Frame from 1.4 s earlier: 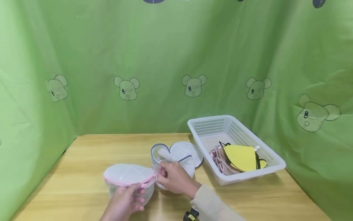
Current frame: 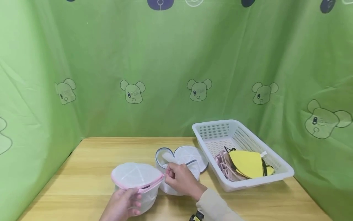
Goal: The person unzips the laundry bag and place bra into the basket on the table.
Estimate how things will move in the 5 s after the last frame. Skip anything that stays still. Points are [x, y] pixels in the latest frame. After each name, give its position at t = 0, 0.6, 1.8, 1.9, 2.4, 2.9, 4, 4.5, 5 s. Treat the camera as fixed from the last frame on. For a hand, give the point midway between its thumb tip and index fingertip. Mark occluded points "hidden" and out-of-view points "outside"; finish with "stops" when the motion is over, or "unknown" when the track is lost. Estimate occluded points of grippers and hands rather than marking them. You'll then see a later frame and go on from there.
left hand: [148, 187] [145, 189] [143, 187] [144, 187] [163, 192] [167, 187] [164, 187] [163, 188] [161, 188]
right hand: [176, 175] [177, 174] [180, 171] [179, 171] [176, 176] [170, 182] [168, 187] [169, 185] [171, 185]

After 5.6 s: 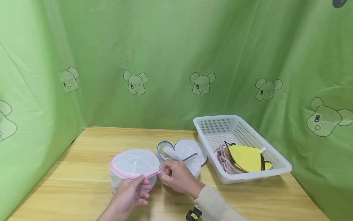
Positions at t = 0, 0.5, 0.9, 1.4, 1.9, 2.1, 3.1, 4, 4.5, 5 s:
left hand: [157, 178] [155, 178] [155, 179] [157, 177] [164, 179] [164, 182] [123, 175] [135, 183] [140, 184] [143, 183]
right hand: [172, 173] [173, 172] [173, 171] [166, 167] [149, 172] [147, 173] [146, 177] [143, 181] [148, 182] [149, 181]

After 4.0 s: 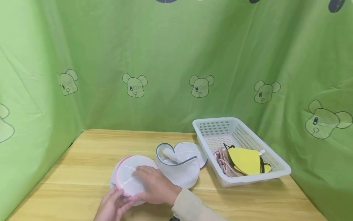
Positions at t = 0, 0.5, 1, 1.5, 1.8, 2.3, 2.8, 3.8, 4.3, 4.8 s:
left hand: [134, 186] [139, 187] [142, 186] [144, 189] [138, 185] [135, 190] stops
right hand: [142, 185] [147, 185] [148, 184] [148, 182] [151, 173] [158, 158] [165, 149] [179, 141] [180, 147] [169, 145]

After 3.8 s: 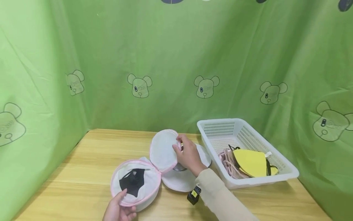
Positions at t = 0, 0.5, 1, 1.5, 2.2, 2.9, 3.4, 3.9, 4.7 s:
black bra: [132, 181] [132, 181] [132, 181] [132, 181] [132, 181] [133, 181] [131, 182] [130, 183] [135, 173]
left hand: [139, 191] [139, 191] [138, 190] [141, 191] [143, 191] [128, 187] [128, 186] unknown
right hand: [183, 141] [185, 148] [174, 146] [157, 160] [142, 179] [143, 188] [143, 191] [146, 188] [150, 175]

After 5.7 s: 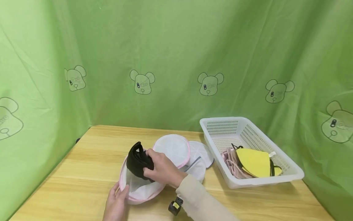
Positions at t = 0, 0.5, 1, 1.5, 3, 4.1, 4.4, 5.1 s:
black bra: [140, 162] [140, 158] [142, 153] [146, 146] [176, 140] [207, 135] [214, 134] [229, 135]
right hand: [155, 163] [155, 159] [157, 155] [162, 150] [190, 145] [218, 139] [225, 138] [240, 140]

